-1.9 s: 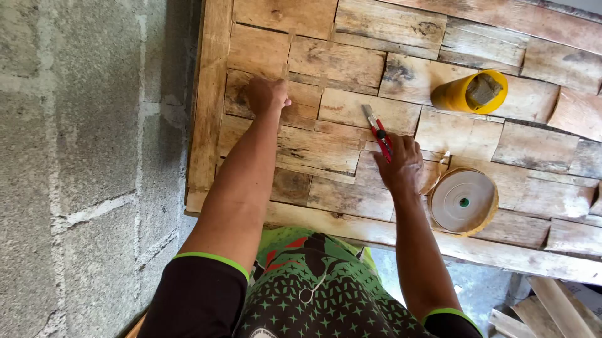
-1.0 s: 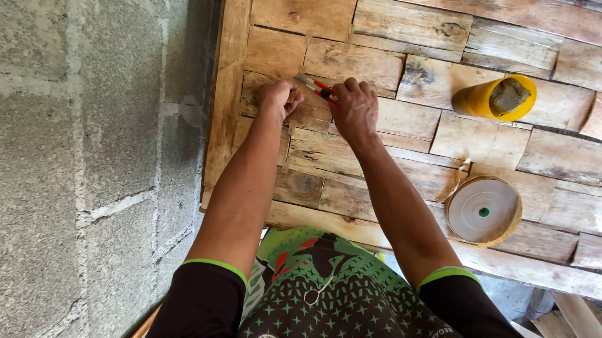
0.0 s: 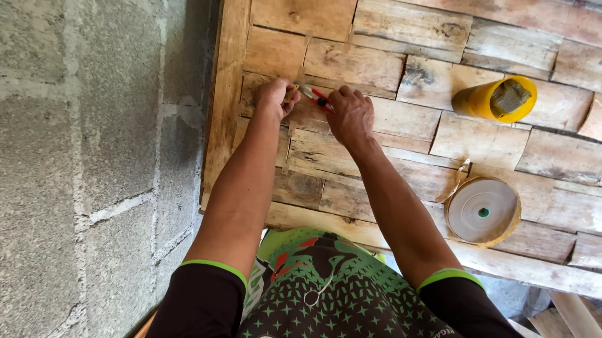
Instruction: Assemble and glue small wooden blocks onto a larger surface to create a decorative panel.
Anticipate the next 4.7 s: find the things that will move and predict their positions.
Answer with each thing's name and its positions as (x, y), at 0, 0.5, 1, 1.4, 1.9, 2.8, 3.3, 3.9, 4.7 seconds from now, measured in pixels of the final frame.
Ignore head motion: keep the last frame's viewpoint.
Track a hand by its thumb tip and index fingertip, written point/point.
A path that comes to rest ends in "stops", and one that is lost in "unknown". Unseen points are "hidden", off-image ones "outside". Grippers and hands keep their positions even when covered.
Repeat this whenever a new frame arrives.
red utility knife: (320, 100) (386, 147) (367, 147) (360, 159) stops
short strip of brown paper tape: (297, 87) (271, 115) (304, 160) (313, 169) (306, 172) (307, 171) (336, 157) (329, 146) (327, 142)
left hand: (289, 81)/(294, 86) (262, 106)/(269, 109) (305, 156)/(305, 154) (313, 171)/(313, 172) (305, 175)/(306, 173) (305, 170)/(301, 143) (326, 167)/(324, 160) (328, 155)/(322, 132) (325, 151)/(318, 133)
right hand: (327, 109)/(330, 101) (392, 158)/(396, 147) (368, 162)/(373, 149) (314, 173)/(317, 168) (308, 172)/(312, 168) (310, 170)/(311, 167) (335, 157)/(334, 154) (334, 138)/(335, 136) (333, 133)/(333, 133)

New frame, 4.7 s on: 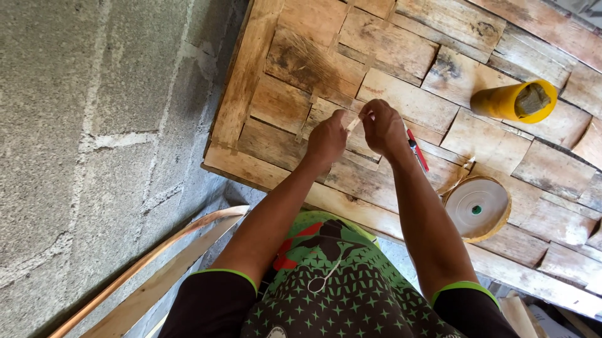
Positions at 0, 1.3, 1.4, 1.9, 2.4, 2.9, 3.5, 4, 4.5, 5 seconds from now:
short strip of brown paper tape: (354, 123) (313, 41) (306, 39) (287, 40) (285, 31) (286, 28) stops
left hand: (347, 132)/(343, 111) (324, 80)/(286, 40) (325, 81)/(285, 44) (257, 33)/(277, 32) (282, 38)/(284, 43) (280, 37)/(282, 48) (278, 34)/(278, 48) stops
right hand: (365, 115)/(364, 114) (331, 35)/(332, 32) (323, 32)/(324, 28) (305, 24)/(303, 27) (294, 17)/(292, 18) (291, 19)/(292, 20) (291, 20)/(295, 18) (289, 16)/(294, 15) (285, 26)/outside (288, 7)/(305, 4)

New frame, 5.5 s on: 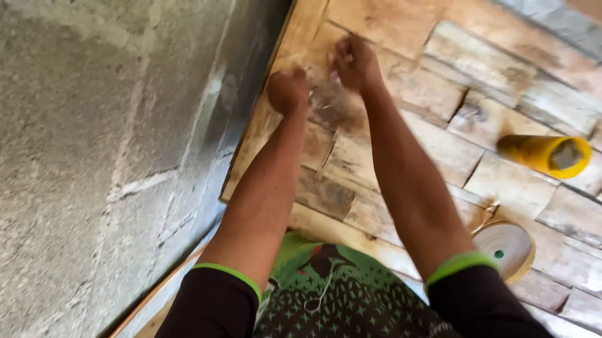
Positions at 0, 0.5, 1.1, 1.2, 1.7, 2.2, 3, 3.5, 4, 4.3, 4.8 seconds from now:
red utility knife: hidden (432, 191) (430, 180) (399, 155) (329, 97) (327, 94) (373, 134) (441, 202) (449, 225) (452, 247) (452, 247)
short strip of brown paper tape: (313, 68) (301, 74) (304, 78) (305, 77) (301, 76) (303, 76) hidden hidden hidden hidden (396, 224)
left hand: (297, 68)/(297, 80) (296, 69)/(298, 80) (294, 73)/(299, 80) (295, 72)/(300, 79) (296, 69)/(299, 76) (298, 67)/(301, 74) (310, 62)/(256, 34) (310, 79)/(254, 46) (314, 98)/(317, 99) (378, 185)/(376, 196) (398, 221)/(390, 226)
right hand: (332, 54)/(339, 53) (421, 213)/(444, 196) (422, 191)/(425, 176) (395, 169)/(404, 161) (335, 118)/(343, 101) (331, 117)/(339, 99) (367, 148)/(378, 139) (428, 214)/(442, 206) (435, 237)/(461, 230) (424, 224)/(425, 220) (396, 226)/(399, 222)

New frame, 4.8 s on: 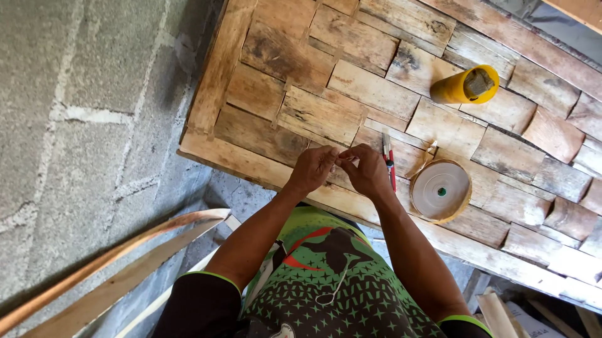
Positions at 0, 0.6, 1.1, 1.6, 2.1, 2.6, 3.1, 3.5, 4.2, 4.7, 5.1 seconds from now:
short strip of brown paper tape: (338, 158) (336, 154) (335, 153) (353, 141) (333, 102) (330, 97) (328, 92) (323, 86) stops
left hand: (336, 150)/(334, 162) (337, 149)/(333, 157) (328, 129)/(337, 150) (312, 123)/(309, 116) (338, 135)/(328, 106) (333, 130)/(327, 108) (320, 107)/(311, 78) (321, 106)/(311, 77) (319, 107)/(319, 81) stops
right hand: (338, 161)/(343, 158) (337, 159)/(342, 158) (340, 151)/(346, 152) (355, 143)/(358, 140) (348, 98)/(349, 98) (341, 80)/(340, 82) (340, 81)/(340, 86) (339, 83)/(334, 85) (339, 81)/(335, 84) (334, 80)/(333, 82) (323, 85)/(337, 85)

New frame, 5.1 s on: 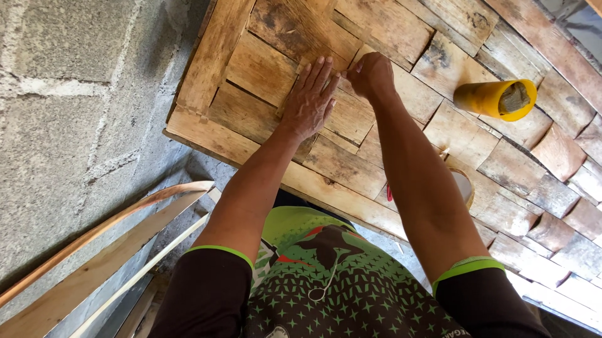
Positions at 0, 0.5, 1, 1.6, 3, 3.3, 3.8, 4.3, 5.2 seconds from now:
left hand: (336, 101)/(339, 70) (335, 100)/(338, 70) (334, 101)/(333, 69) (334, 101)/(337, 67) (376, 135)/(367, 89) (388, 149)/(378, 99) (366, 181)/(345, 148) (365, 189)/(355, 157) (363, 188)/(359, 152)
right hand: (341, 75)/(356, 77) (347, 74)/(371, 77) (351, 70)/(377, 72) (348, 72)/(374, 71) (397, 204)/(398, 204) (404, 218)/(404, 217) (433, 229)/(433, 227) (411, 241)/(411, 240) (377, 241)/(378, 238)

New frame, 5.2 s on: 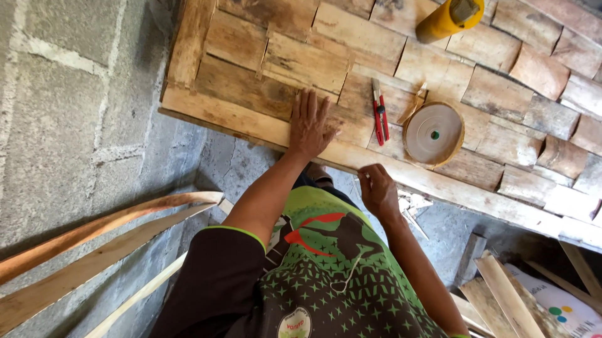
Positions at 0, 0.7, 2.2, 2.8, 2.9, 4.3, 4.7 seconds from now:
roll of brown paper tape: (434, 134) (434, 134) (434, 134) (434, 134) (434, 134) (446, 144) (444, 145)
left hand: (339, 129)/(326, 93) (335, 131)/(321, 94) (265, 134)/(241, 112) (413, 116)/(412, 116) (418, 112)/(417, 109) (431, 116)/(424, 116) (416, 106)/(409, 114)
right hand: (361, 174)/(362, 172) (344, 150)/(344, 148) (364, 166)/(372, 146) (470, 176)/(481, 168) (473, 180)/(484, 172) (439, 136)/(430, 145) (441, 137)/(434, 144)

